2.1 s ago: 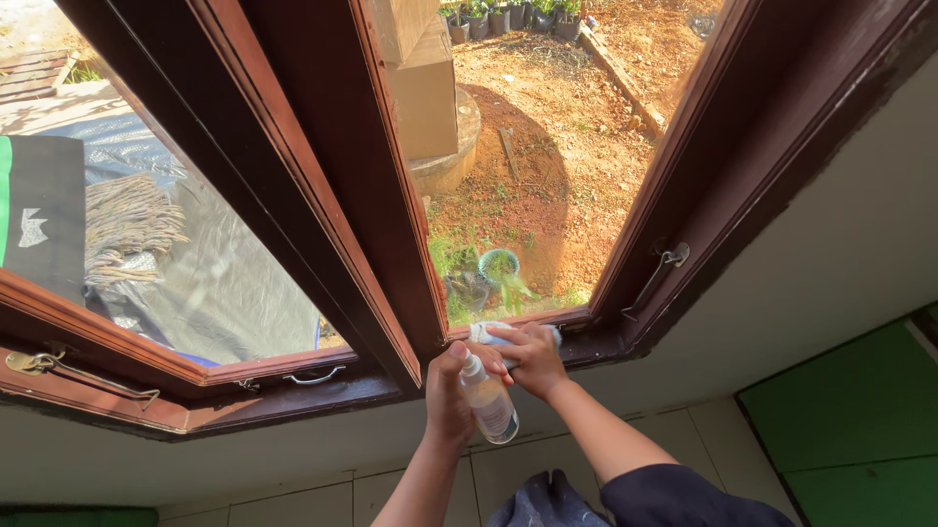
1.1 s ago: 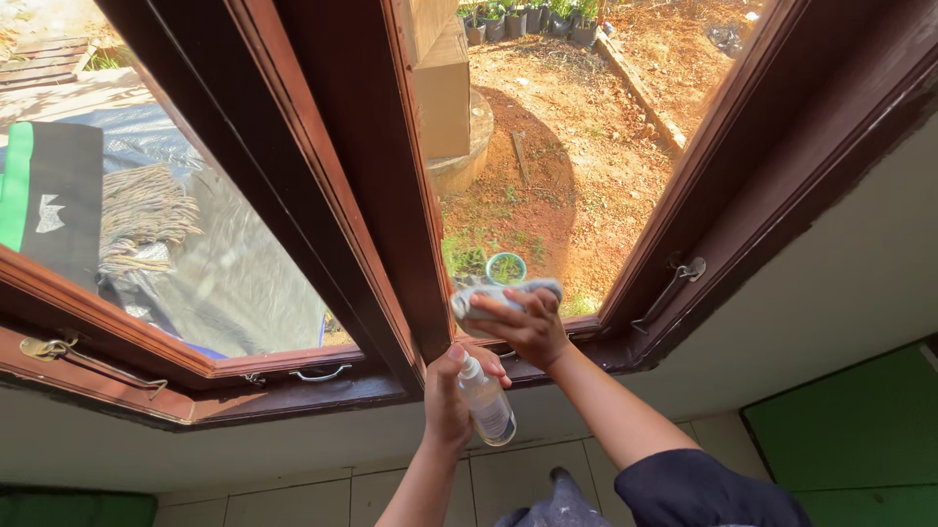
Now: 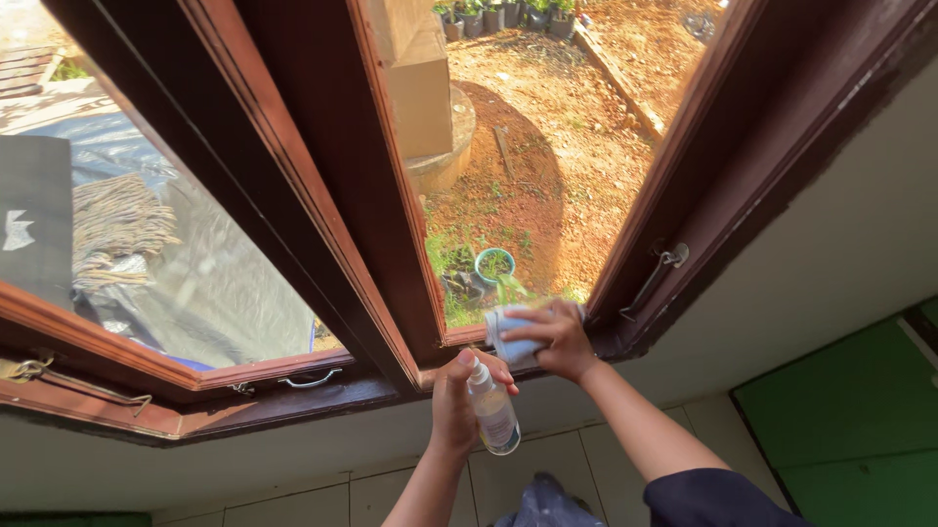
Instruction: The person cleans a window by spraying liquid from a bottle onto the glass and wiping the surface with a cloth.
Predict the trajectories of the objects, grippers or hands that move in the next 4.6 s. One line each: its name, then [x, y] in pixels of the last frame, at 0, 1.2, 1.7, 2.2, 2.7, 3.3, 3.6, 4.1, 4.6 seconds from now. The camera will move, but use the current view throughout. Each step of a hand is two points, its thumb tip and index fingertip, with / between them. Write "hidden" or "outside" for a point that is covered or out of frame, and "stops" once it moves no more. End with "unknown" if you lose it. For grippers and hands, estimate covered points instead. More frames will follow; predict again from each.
clear spray bottle: [492, 411] [496, 406] [502, 398] [502, 400] [503, 415] [524, 400] [540, 379] stops
light blue-grey cloth: [528, 329] [547, 318] [592, 199] [584, 213] [575, 254] [556, 318] [561, 321] [559, 321] [572, 254]
left hand: [464, 355]/[496, 380] [468, 349]/[500, 376] [478, 342]/[508, 371] [478, 344]/[508, 374] [476, 356]/[507, 383] [498, 347]/[528, 369] [512, 331]/[544, 352] [506, 328]/[541, 346] [504, 329]/[540, 348]
right hand: [538, 347]/[508, 338] [544, 332]/[523, 333] [563, 213]/[552, 214] [552, 223]/[543, 224] [553, 266]/[538, 266] [556, 335]/[531, 332] [555, 350]/[540, 347] [548, 349]/[535, 344] [554, 275]/[536, 271]

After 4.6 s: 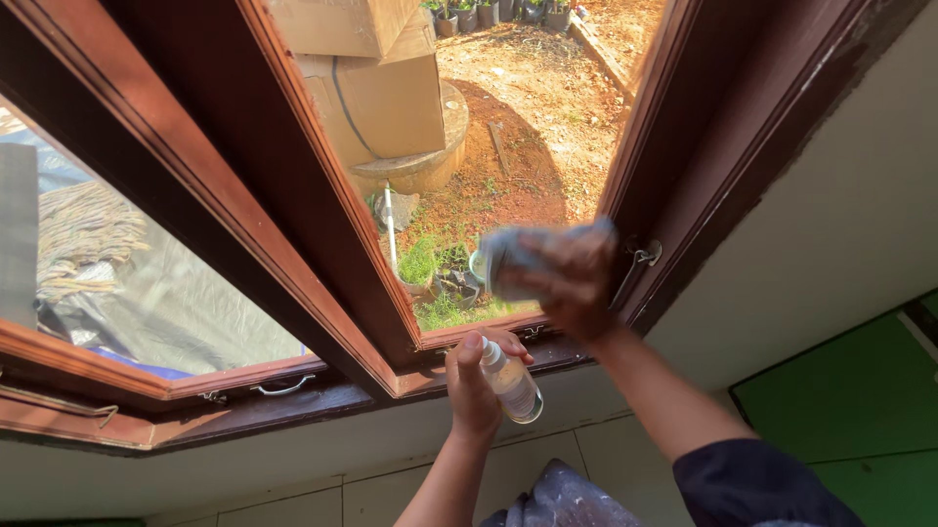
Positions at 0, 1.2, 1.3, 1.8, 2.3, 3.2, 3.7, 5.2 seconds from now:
clear spray bottle: [510, 382] [493, 389] [490, 390] [470, 390] [452, 388] [433, 388] [431, 388] [454, 398]
light blue-grey cloth: [541, 258] [530, 286] [537, 260] [519, 231] [491, 296] [499, 270] [472, 210] [436, 180]
left hand: [472, 337]/[511, 354] [456, 340]/[496, 360] [454, 340]/[493, 360] [436, 340]/[476, 363] [412, 341]/[455, 359] [387, 341]/[433, 357] [383, 343]/[431, 357] [401, 357]/[448, 365]
right hand: [524, 279]/[504, 277] [531, 302]/[503, 293] [531, 272]/[507, 267] [490, 240]/[476, 243] [473, 323]/[463, 320] [495, 281]/[472, 273] [430, 233]/[424, 225] [402, 198]/[377, 192]

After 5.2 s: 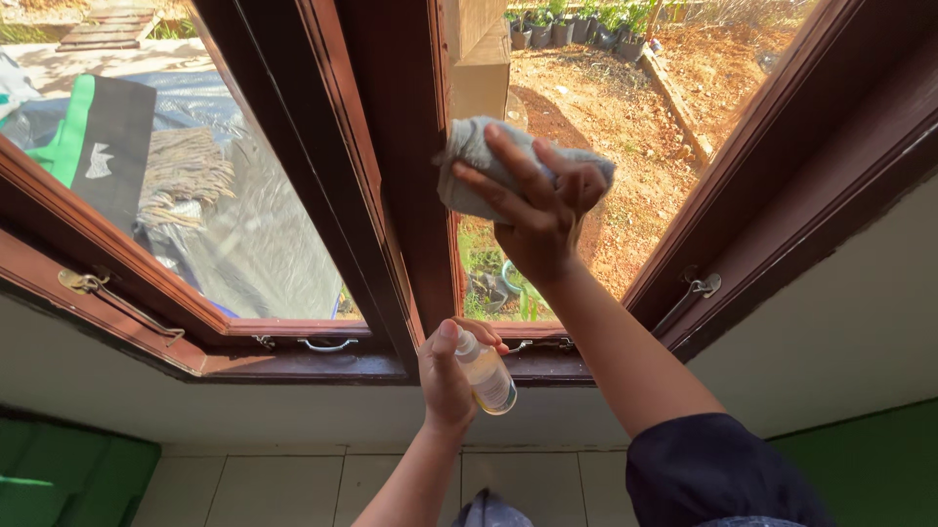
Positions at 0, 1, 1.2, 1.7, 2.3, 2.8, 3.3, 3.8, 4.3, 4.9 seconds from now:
clear spray bottle: [485, 373] [468, 367] [466, 372] [464, 376] [460, 376] [463, 377] [464, 370] [461, 384] [468, 383] [466, 392]
light blue-grey cloth: [516, 171] [511, 304] [505, 293] [522, 178] [503, 298] [517, 149] [506, 213] [505, 293] [506, 329] [505, 333]
left hand: [446, 325]/[484, 344] [415, 323]/[459, 338] [410, 328]/[456, 341] [408, 332]/[450, 344] [406, 330]/[452, 343] [409, 334]/[452, 345] [411, 328]/[454, 341] [407, 342]/[449, 353] [421, 337]/[464, 353] [426, 348]/[461, 363]
right hand: [481, 181]/[462, 171] [491, 327]/[477, 324] [489, 312]/[470, 308] [483, 188]/[471, 183] [483, 320]/[468, 315] [506, 166]/[475, 148] [472, 227]/[459, 226] [483, 311]/[470, 306] [497, 346]/[478, 341] [503, 350]/[476, 344]

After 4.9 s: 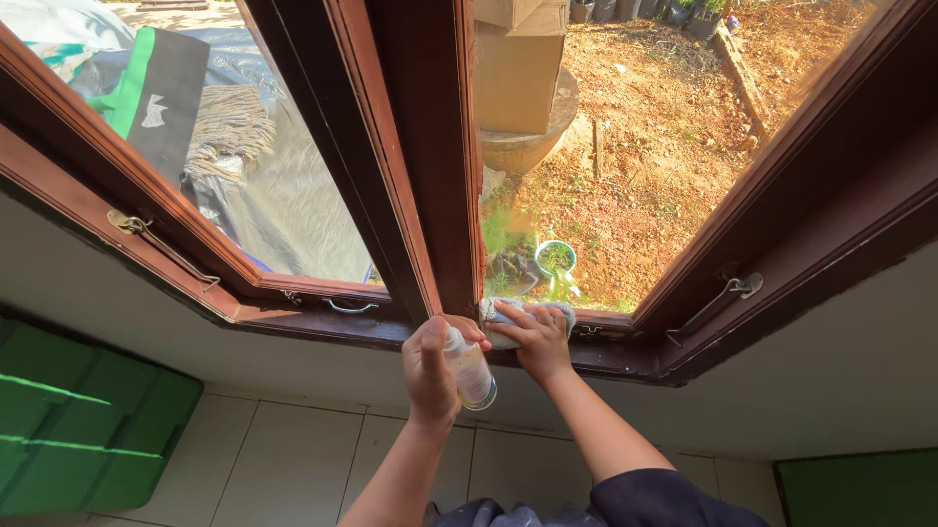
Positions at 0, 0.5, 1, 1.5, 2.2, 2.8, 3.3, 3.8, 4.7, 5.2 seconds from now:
light blue-grey cloth: [523, 318] [516, 302] [531, 208] [523, 274] [526, 318] [520, 315] [537, 186] [525, 245] [523, 323] [514, 318]
right hand: [519, 335]/[493, 326] [505, 319]/[483, 307] [501, 214]/[483, 202] [496, 288]/[482, 277] [522, 333]/[496, 322] [519, 336]/[489, 317] [517, 198]/[494, 184] [494, 255]/[480, 250] [519, 339]/[492, 329] [509, 339]/[483, 319]

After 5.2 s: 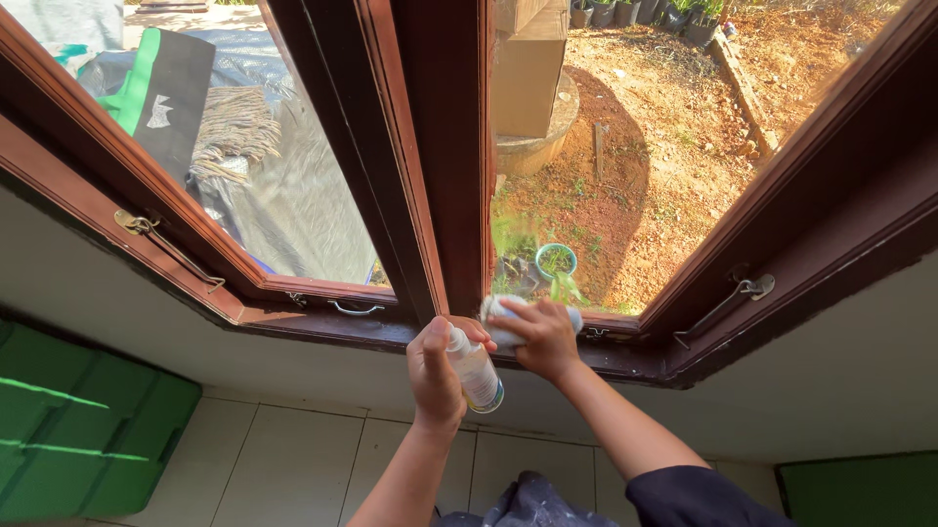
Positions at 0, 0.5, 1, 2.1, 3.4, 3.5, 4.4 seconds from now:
clear spray bottle: [475, 372] [480, 369] [484, 368] [477, 376] [489, 373] [488, 373] [506, 381]
light blue-grey cloth: [525, 319] [537, 197] [535, 252] [532, 327] [532, 283] [529, 296] [527, 323]
left hand: [437, 321]/[472, 341] [444, 318]/[478, 337] [446, 313]/[484, 334] [439, 325]/[474, 345] [450, 321]/[486, 341] [449, 322]/[486, 342] [479, 328]/[510, 352]
right hand: [519, 340]/[493, 319] [509, 208]/[494, 189] [504, 264]/[490, 252] [527, 343]/[499, 330] [508, 299]/[491, 288] [509, 310]/[491, 297] [505, 348]/[497, 339]

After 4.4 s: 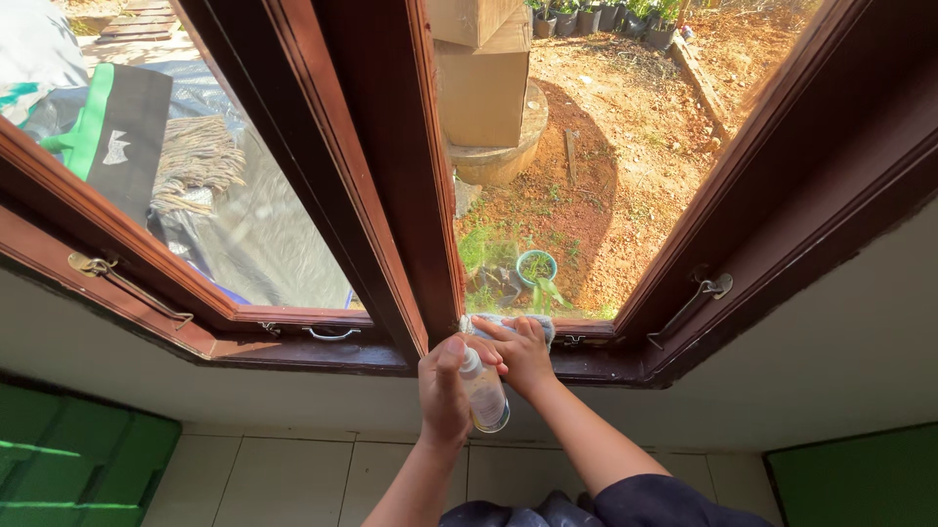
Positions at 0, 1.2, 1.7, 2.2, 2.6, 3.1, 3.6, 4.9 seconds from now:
clear spray bottle: [484, 391] [496, 410] [489, 402] [487, 401] [484, 398] [479, 399] [473, 404] [472, 404]
light blue-grey cloth: [507, 329] [505, 336] [513, 289] [519, 229] [507, 277] [524, 333] [517, 321] [521, 333]
left hand: [453, 340]/[486, 361] [475, 352]/[502, 388] [464, 346]/[494, 381] [464, 344]/[494, 379] [457, 343]/[489, 378] [451, 345]/[484, 379] [445, 349]/[480, 382] [443, 350]/[478, 382]
right hand: [488, 356]/[479, 348] [482, 361]/[471, 345] [490, 310]/[480, 294] [477, 241]/[473, 228] [480, 288]/[470, 277] [514, 346]/[497, 340] [517, 342]/[491, 325] [524, 345]/[494, 340]

